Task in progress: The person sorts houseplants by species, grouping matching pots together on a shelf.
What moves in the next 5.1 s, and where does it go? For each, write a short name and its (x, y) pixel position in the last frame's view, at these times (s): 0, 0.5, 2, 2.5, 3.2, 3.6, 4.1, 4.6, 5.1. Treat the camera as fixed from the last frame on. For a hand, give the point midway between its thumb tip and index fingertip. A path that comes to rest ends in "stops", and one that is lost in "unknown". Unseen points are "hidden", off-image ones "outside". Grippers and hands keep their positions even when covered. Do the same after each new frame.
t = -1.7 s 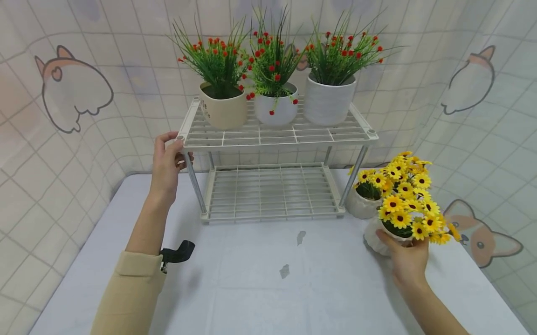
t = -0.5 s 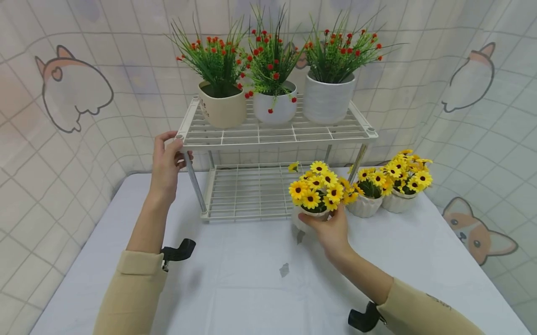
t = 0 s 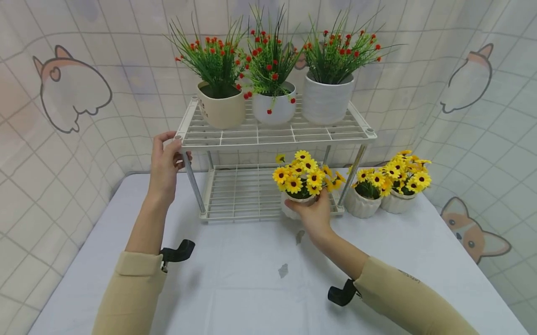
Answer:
white pot of yellow flowers: (300, 187) (291, 182) (258, 177) (240, 179) (228, 181) stops
right hand: (296, 190) (289, 186) (260, 186) (243, 188) (233, 188) (238, 196) (251, 213) (296, 226) (348, 211)

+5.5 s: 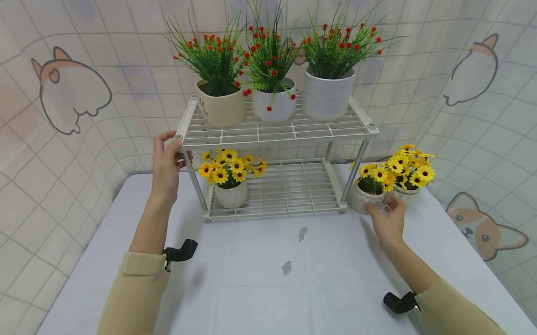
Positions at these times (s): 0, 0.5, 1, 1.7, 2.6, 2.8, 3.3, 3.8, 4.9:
white pot of yellow flowers: (369, 189) (370, 189) (371, 191) (370, 209) (321, 210) (317, 202) (309, 187) (300, 185) (275, 181)
right hand: (374, 198) (366, 185) (365, 185) (365, 204) (318, 206) (313, 199) (304, 186) (296, 186) (274, 186)

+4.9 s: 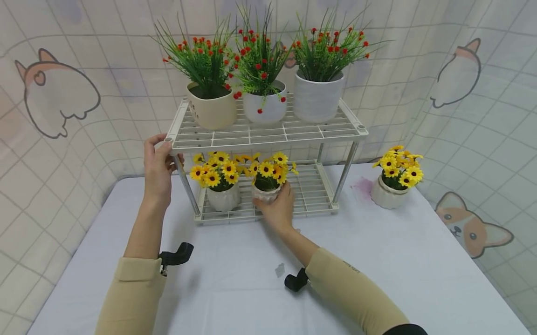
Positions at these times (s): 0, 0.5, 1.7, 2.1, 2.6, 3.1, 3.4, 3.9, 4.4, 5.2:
white pot of yellow flowers: (394, 180) (394, 180) (394, 180) (394, 180) (394, 180) (395, 180) (394, 179) (393, 181) (386, 187) (363, 202)
right hand: (266, 188) (269, 190) (332, 199) (367, 193) (380, 193) (388, 188) (388, 184) (387, 186) (381, 192) (360, 203)

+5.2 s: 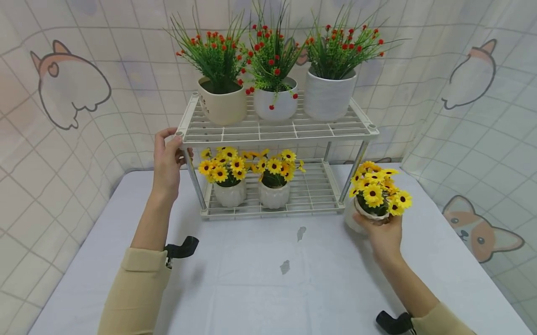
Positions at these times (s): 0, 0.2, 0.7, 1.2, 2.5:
white pot of yellow flowers: (372, 202) (364, 201) (338, 198) (326, 191) (317, 178)
right hand: (367, 203) (357, 203) (335, 200) (323, 194) (314, 181)

